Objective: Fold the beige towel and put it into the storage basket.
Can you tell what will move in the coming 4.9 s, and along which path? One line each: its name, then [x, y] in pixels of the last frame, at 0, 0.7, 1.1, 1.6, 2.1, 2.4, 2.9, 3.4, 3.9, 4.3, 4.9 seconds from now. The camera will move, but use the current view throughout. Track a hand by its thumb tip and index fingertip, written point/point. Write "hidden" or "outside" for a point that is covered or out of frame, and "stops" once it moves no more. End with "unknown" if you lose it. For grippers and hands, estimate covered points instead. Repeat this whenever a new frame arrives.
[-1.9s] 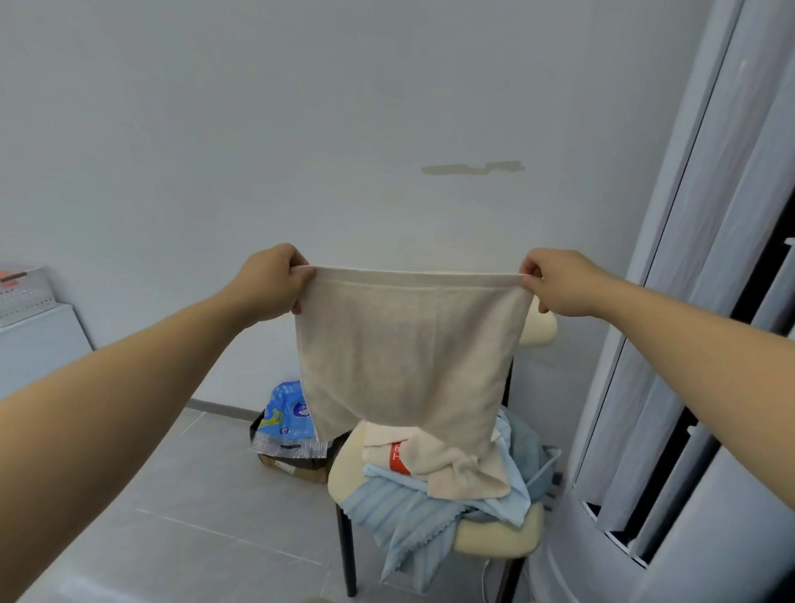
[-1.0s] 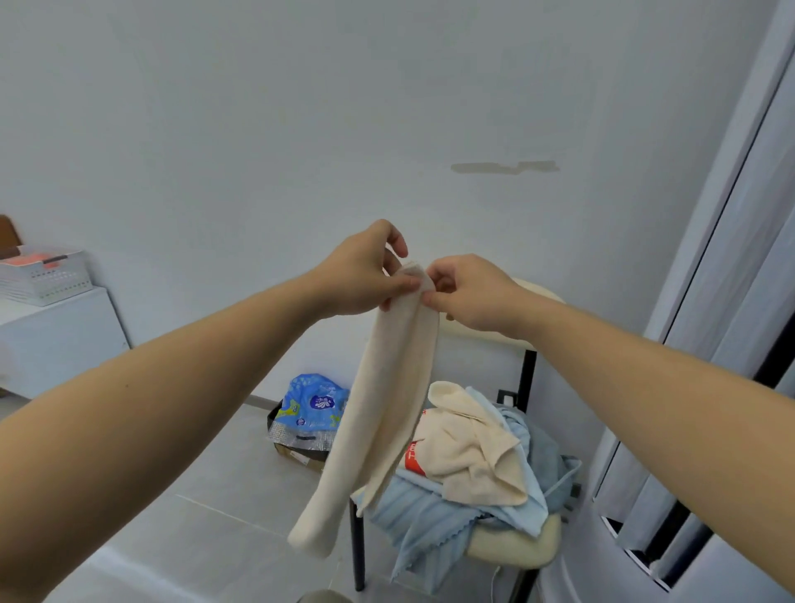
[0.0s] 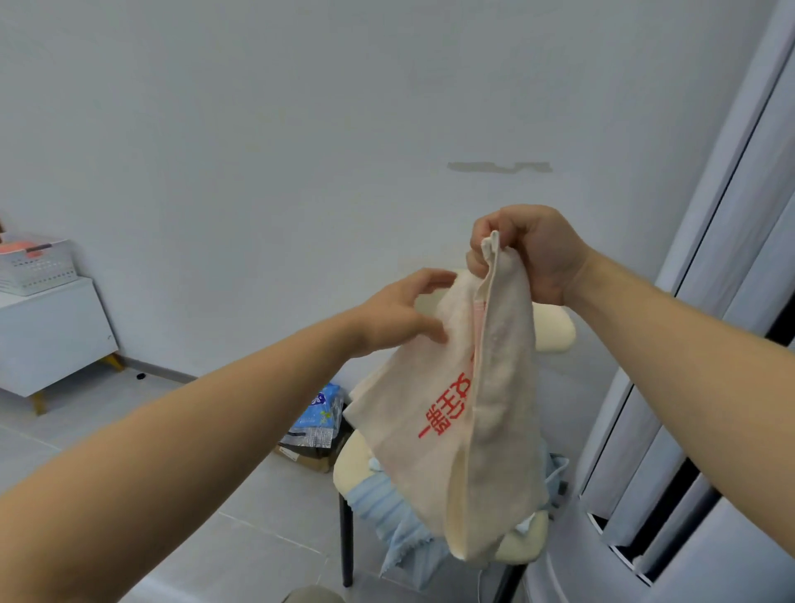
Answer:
beige towel with red lettering: [460, 398] [490, 362] [488, 364] [509, 369] [432, 389] [440, 382] [419, 400] [416, 401] [389, 423] [425, 415] [441, 421]
left hand: [442, 337]/[454, 288] [382, 319]/[391, 292] [401, 284]/[398, 271] [383, 254]/[370, 254] [425, 264]/[425, 241] [431, 253]/[440, 254] [429, 278]/[429, 264] [379, 297]/[375, 282] [388, 308]/[388, 296] [377, 313]/[390, 305] [410, 303]/[409, 299]
right hand: [496, 247]/[489, 256] [594, 229]/[600, 238] [633, 222]/[643, 232] [647, 192]/[650, 213] [451, 267]/[449, 264] [451, 265]/[451, 264] [436, 279]/[456, 289] [430, 365]/[464, 358] [463, 375]/[477, 382] [462, 350]/[506, 358] [503, 322]/[490, 293]

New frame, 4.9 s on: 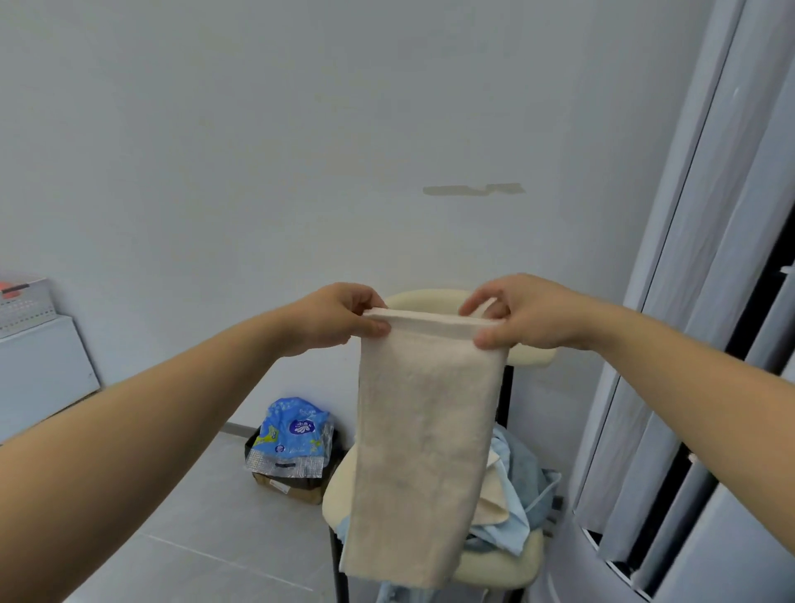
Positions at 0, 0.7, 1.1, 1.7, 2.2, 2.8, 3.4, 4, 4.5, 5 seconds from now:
beige towel with red lettering: [420, 445] [415, 429] [412, 398] [469, 321] [430, 357] [433, 360] [425, 426] [449, 365] [443, 371] [427, 392]
left hand: [384, 328]/[383, 325] [424, 333]/[402, 310] [425, 349]/[414, 320] [352, 365]/[358, 355] [319, 334]/[318, 339] [343, 338]/[342, 345] [402, 358]/[399, 352] [406, 391]/[409, 382] [398, 372]/[384, 367] [440, 316]/[430, 325]
right hand: [474, 342]/[461, 315] [406, 316]/[417, 320] [423, 260]/[428, 272] [557, 180]/[560, 200] [529, 284]/[525, 293] [523, 297]/[514, 294] [413, 363]/[414, 355] [456, 294]/[457, 298] [456, 308]/[463, 310] [432, 321]/[436, 316]

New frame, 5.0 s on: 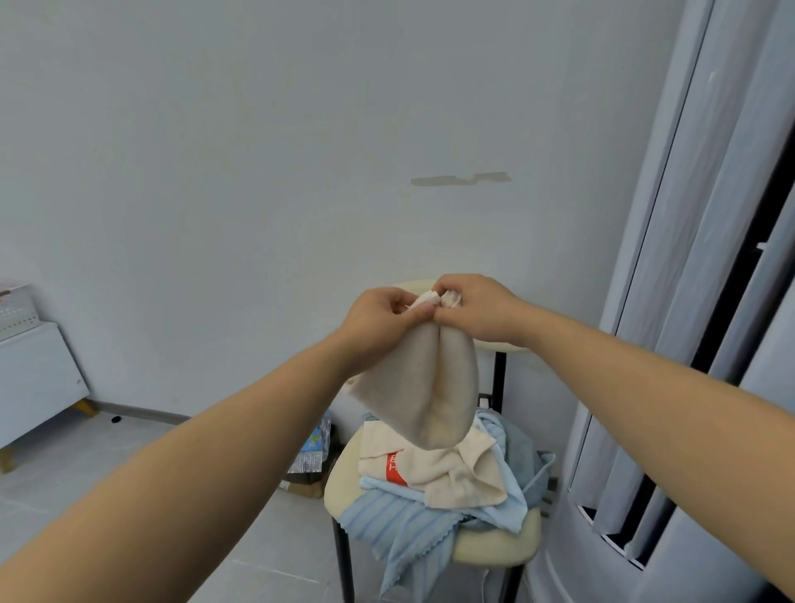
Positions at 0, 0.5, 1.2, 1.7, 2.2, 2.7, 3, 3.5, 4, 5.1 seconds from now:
beige towel with red lettering: [425, 379] [422, 328] [416, 382] [412, 382] [412, 403] [414, 459] [411, 461] [388, 471] [272, 349] outside
left hand: [435, 303]/[425, 314] [314, 322]/[316, 318] [311, 403]/[326, 388] [305, 409]/[334, 374] [318, 396]/[327, 378] [379, 420]/[382, 385] [392, 415]/[399, 380] [380, 420]/[382, 404] [242, 310]/[258, 277] outside
right hand: [427, 309]/[431, 304] [523, 314]/[528, 298] [520, 378]/[507, 359] [506, 377]/[488, 364] [494, 383]/[482, 356] [431, 424]/[418, 379] [415, 436]/[408, 378] [411, 432]/[411, 397] [308, 327]/[295, 367] outside

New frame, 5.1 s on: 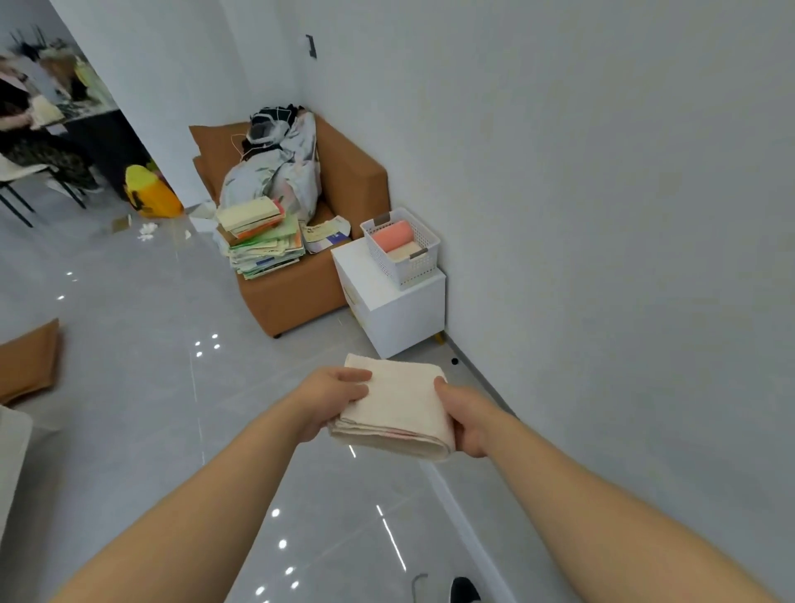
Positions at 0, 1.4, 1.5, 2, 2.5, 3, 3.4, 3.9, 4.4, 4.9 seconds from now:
beige towel with red lettering: [393, 405] [397, 214] [402, 222] [405, 242] [402, 236] hidden hidden hidden hidden hidden
left hand: [365, 390]/[373, 375] [380, 209]/[396, 211] [384, 219]/[401, 220] [390, 243]/[408, 237] [390, 230]/[402, 233] [415, 223]/[413, 226] [450, 315]/[451, 320] outside unknown
right hand: [434, 382]/[426, 402] [403, 220]/[416, 221] [406, 229]/[421, 230] [398, 255]/[420, 251] [389, 240]/[393, 243] [423, 233]/[426, 236] [452, 350]/[452, 347] outside unknown

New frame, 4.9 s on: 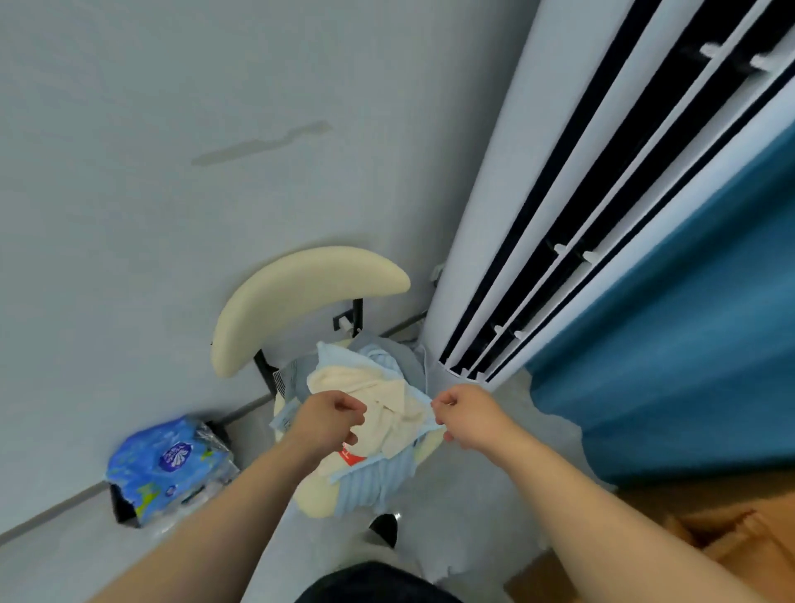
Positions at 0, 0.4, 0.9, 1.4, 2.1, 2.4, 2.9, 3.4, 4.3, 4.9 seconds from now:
beige towel with red lettering: [379, 410] [379, 410] [379, 410] [375, 425] [383, 456] [388, 469] [406, 511] [410, 519] [395, 497] [396, 525]
left hand: [356, 417]/[361, 414] [376, 412]/[380, 406] [409, 459]/[410, 453] [419, 493]/[419, 485] [411, 464]/[344, 495] [383, 500]/[381, 486] [449, 489]/[447, 476] [387, 548]/[370, 547] [411, 554]/[385, 559] [416, 552]/[405, 536]
right hand: [442, 403]/[445, 417] [451, 380]/[447, 389] [404, 415]/[394, 406] [413, 401]/[406, 399] [429, 457]/[418, 432] [423, 418]/[415, 414] [435, 512]/[412, 496] [441, 496]/[439, 493] [407, 405]/[390, 387] [414, 530]/[400, 518]

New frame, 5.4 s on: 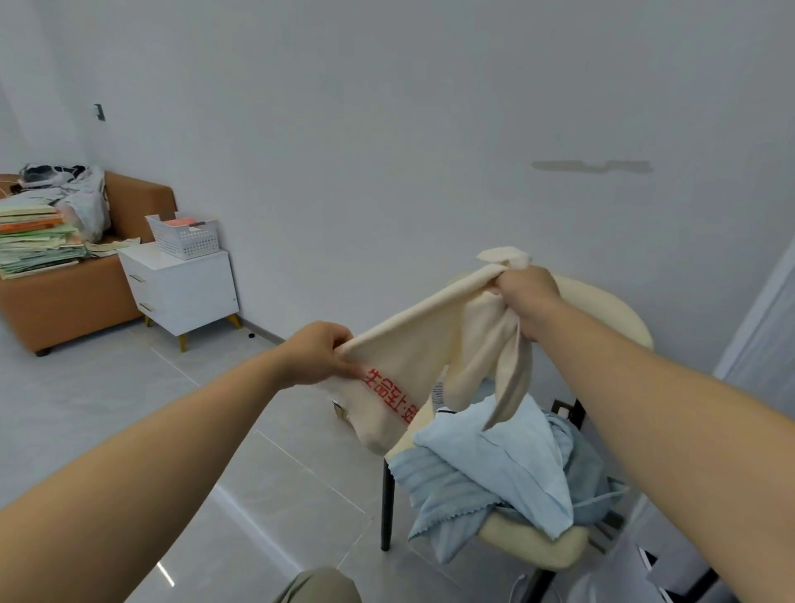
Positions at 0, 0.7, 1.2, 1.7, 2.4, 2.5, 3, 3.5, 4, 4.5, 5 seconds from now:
beige towel with red lettering: [441, 348] [437, 350] [404, 389] [404, 423] [389, 418] [391, 421] [364, 445] [380, 436] [375, 421] [364, 416] [353, 401]
left hand: [363, 369]/[353, 363] [334, 331]/[336, 347] [333, 325]/[342, 305] [347, 343]/[356, 328] [376, 315]/[387, 322] [397, 321]/[394, 325] [386, 332]/[388, 329] [366, 315]/[374, 319] [401, 330]/[396, 316] [370, 318]/[394, 324] [357, 319]/[357, 320]
right hand: [492, 280]/[495, 284] [478, 298]/[467, 288] [454, 328]/[434, 319] [414, 326]/[393, 326] [390, 326]/[394, 331] [385, 327]/[394, 332] [386, 370]/[388, 359] [402, 387]/[400, 381] [401, 380]/[407, 383] [410, 386]/[409, 382] [421, 390]/[425, 389]

